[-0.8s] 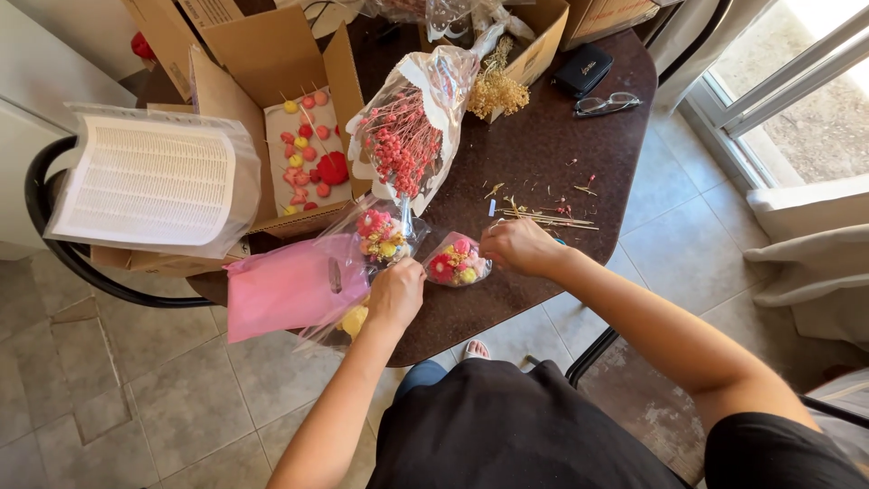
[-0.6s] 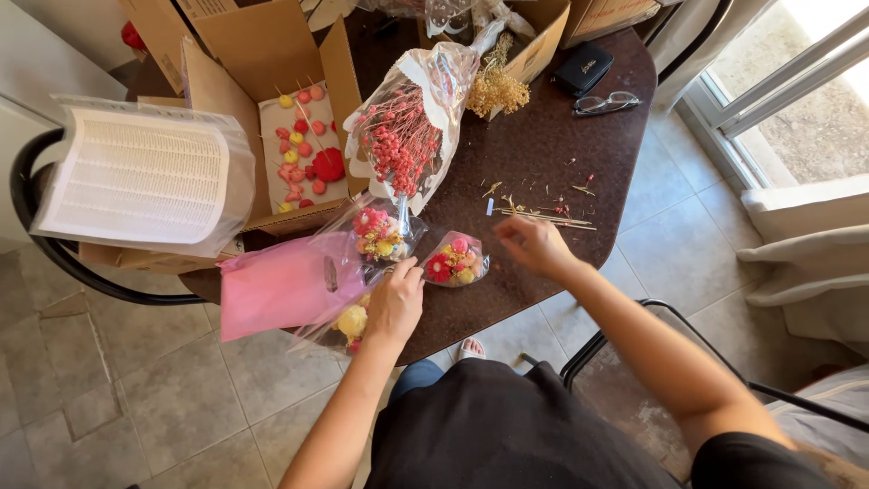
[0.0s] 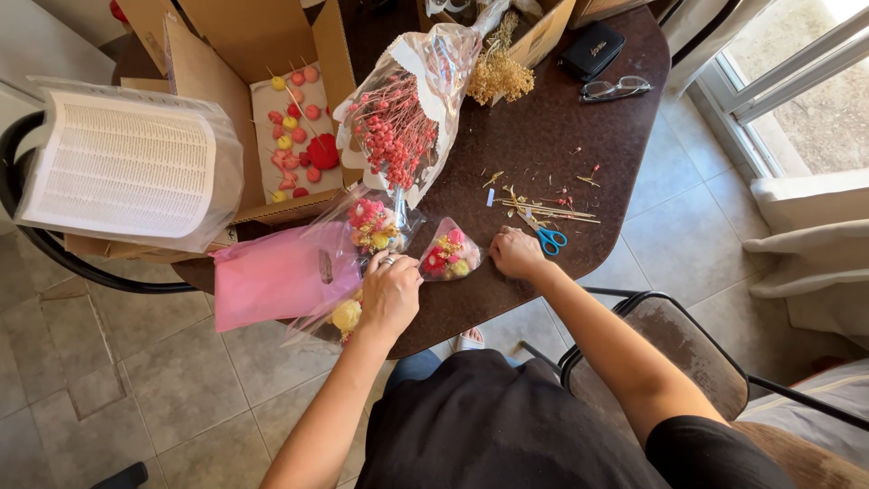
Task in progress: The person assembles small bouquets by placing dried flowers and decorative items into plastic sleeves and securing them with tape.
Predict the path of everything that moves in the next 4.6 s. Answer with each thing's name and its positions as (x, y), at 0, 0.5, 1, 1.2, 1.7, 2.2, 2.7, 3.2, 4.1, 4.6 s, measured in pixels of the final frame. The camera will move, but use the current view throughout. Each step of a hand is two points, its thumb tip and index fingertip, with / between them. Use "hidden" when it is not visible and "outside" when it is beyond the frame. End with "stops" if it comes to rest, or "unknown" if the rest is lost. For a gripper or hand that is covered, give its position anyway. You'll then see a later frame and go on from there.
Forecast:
clear plastic sleeve with printed label sheet: (129, 167) (129, 167) (129, 167) (129, 167) (134, 169) (187, 180) (221, 192) (208, 189) (206, 188) (213, 195)
left hand: (422, 281)/(417, 279) (433, 277)/(428, 275) (433, 281)/(429, 276) (386, 284)/(388, 276) (43, 214)/(40, 206) (64, 158)/(71, 148) (65, 155)/(78, 150) (43, 146)/(55, 141) (36, 144)/(51, 138) (36, 147)/(51, 142)
right hand: (489, 253)/(496, 254) (497, 259)/(496, 242) (527, 215)/(526, 207) (496, 203)/(496, 205) (225, 185)/(247, 183) (145, 158)/(140, 166) (35, 154)/(26, 141) (16, 156)/(12, 141) (19, 159)/(22, 148) (42, 170)/(39, 153)

